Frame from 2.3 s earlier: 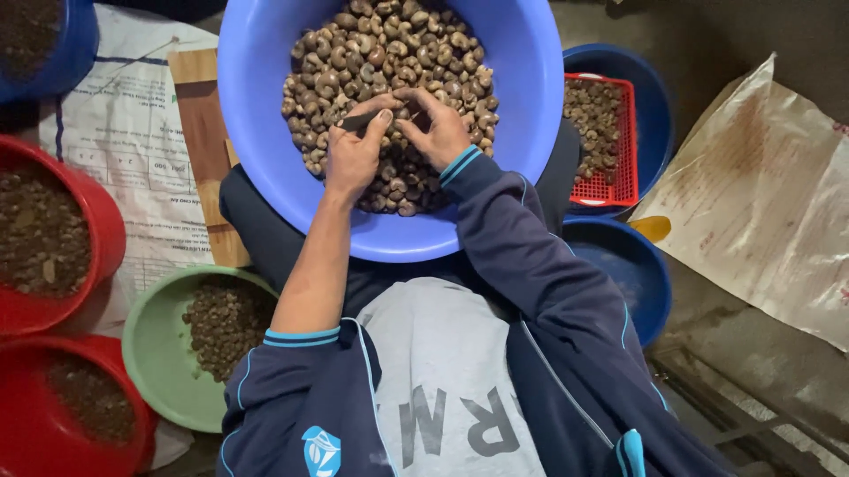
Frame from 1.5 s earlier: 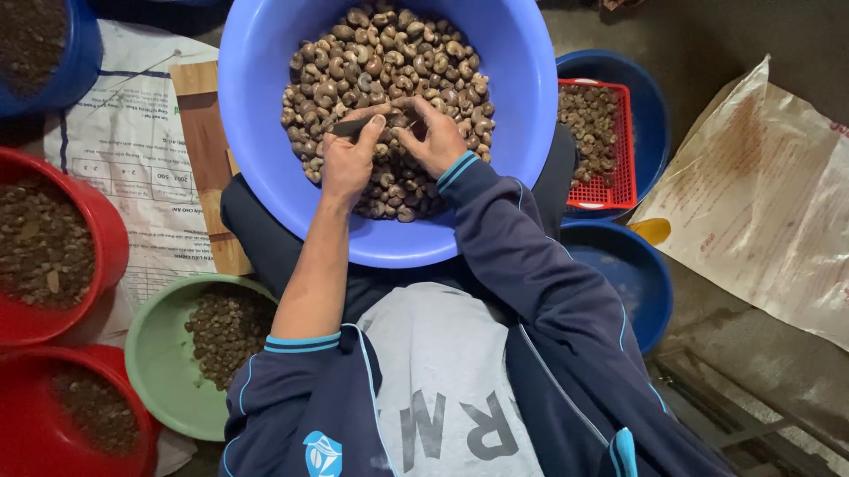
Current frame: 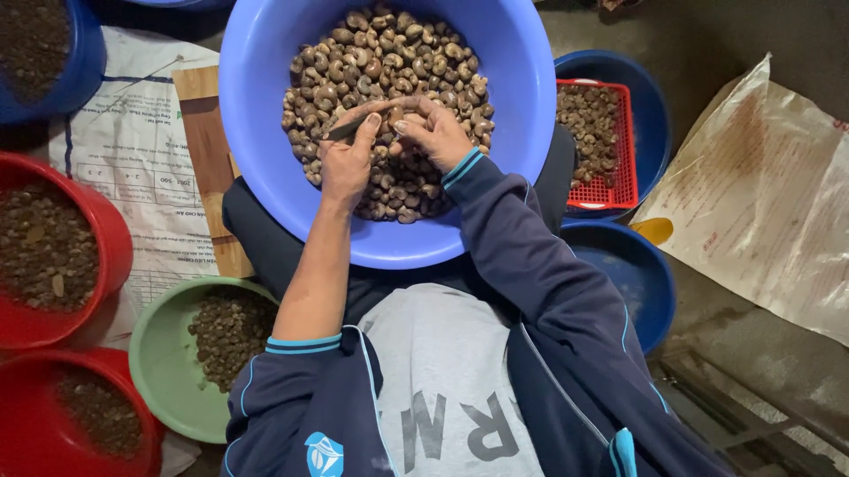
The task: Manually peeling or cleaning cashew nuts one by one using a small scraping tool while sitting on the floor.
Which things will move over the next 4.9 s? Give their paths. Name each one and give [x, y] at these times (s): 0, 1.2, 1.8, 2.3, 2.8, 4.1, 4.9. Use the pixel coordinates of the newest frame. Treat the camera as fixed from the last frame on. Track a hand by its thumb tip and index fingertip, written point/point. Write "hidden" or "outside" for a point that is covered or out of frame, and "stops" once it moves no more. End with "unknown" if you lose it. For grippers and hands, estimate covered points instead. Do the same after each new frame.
small dark scraping knife: [350, 129] [348, 127] [345, 130] [346, 125] [338, 117] [343, 146] [353, 131]
left hand: [377, 117]/[383, 108] [377, 116]/[384, 107] [367, 122]/[377, 112] [362, 120]/[369, 107] [363, 115]/[369, 102] [370, 135]/[374, 122] [380, 111]/[391, 119]
right hand: [400, 122]/[395, 101] [401, 117]/[396, 96] [407, 127]/[405, 103] [594, 174]/[605, 163] [582, 249]/[597, 243] [424, 141]/[423, 136] [413, 121]/[406, 108]

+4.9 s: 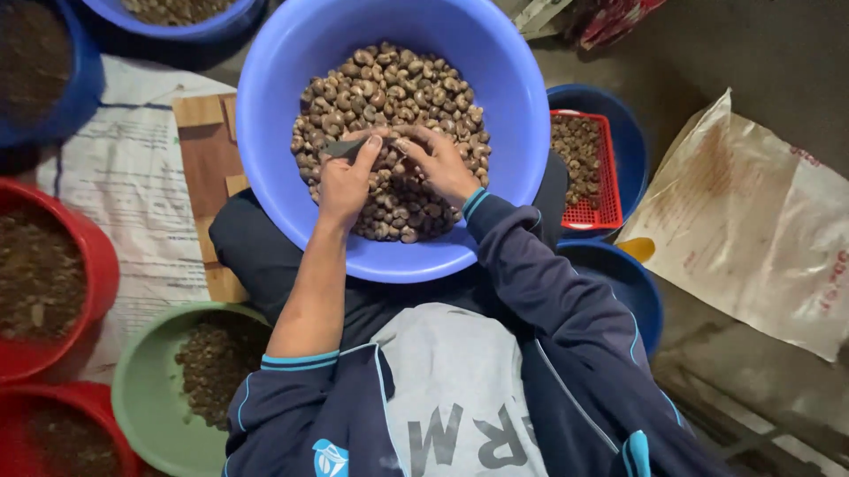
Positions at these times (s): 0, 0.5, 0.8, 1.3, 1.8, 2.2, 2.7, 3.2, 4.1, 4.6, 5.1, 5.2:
brown cashew nut: [391, 139] [391, 133] [390, 130] [383, 129] [385, 134] [389, 137] [386, 139] [389, 141] [392, 142] [394, 140] [429, 145] [484, 147]
left hand: [375, 129]/[385, 138] [377, 126]/[387, 122] [376, 128]/[384, 122] [370, 139]/[377, 128] [376, 145]/[377, 129] [377, 146]/[383, 135] [369, 138]/[376, 127] [377, 138]/[385, 131] stops
right hand: [406, 141]/[399, 129] [399, 136]/[396, 117] [396, 138]/[394, 117] [394, 144]/[391, 125] [389, 151]/[390, 123] [390, 154]/[390, 127] [391, 155]/[391, 129] [397, 143]/[396, 126] [397, 149]/[390, 132] [400, 142]/[395, 127] [442, 138]/[441, 120] [493, 148]/[499, 126]

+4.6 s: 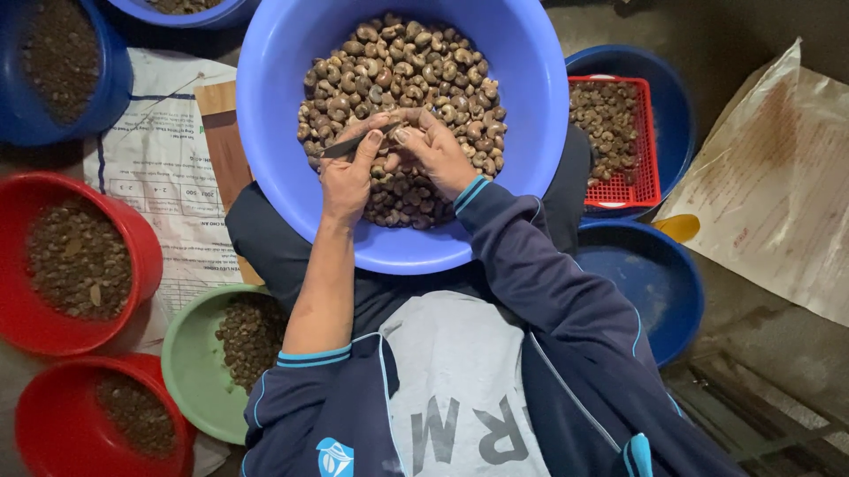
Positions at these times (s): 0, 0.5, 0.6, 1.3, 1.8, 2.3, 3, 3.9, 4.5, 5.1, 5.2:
small dark scraping knife: [348, 147] [349, 143] [342, 143] [332, 148] [321, 138] [311, 128] [338, 138] stops
brown cashew nut: [394, 130] [431, 133] [490, 133] hidden hidden hidden hidden hidden hidden hidden hidden
brown cashew nut: hidden hidden hidden hidden hidden hidden [384, 114] [384, 123] [382, 128] stops
left hand: [377, 131]/[384, 120] [378, 134]/[387, 124] [374, 132]/[382, 120] [366, 136]/[376, 139] [335, 125]/[340, 114] [338, 122]/[343, 110] [366, 125]/[371, 116] stops
right hand: [401, 131]/[396, 114] [445, 125]/[444, 105] [500, 133]/[506, 109] [644, 248]/[661, 246] [431, 138]/[421, 119] [388, 146]/[378, 135] [394, 112]/[398, 104] [388, 128]/[387, 111] [385, 134]/[386, 115] [384, 138]/[387, 124] [386, 136]/[388, 125]

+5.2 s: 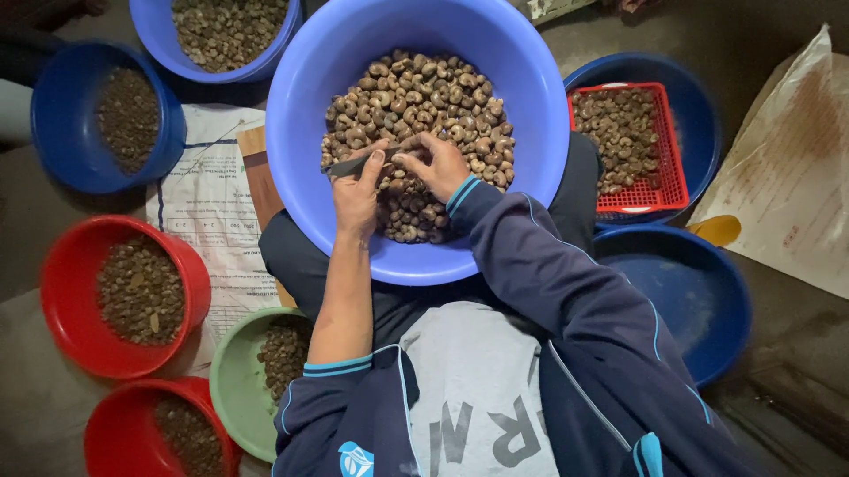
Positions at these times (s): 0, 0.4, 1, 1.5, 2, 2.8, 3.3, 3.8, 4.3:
right hand: [400, 158]/[402, 147] [402, 153]/[405, 148] [404, 152]/[401, 147] [407, 154]/[400, 139] [404, 154]/[398, 137] [406, 155]/[403, 137] [515, 148]/[519, 123] [634, 227]/[633, 227] [618, 159]/[625, 141]

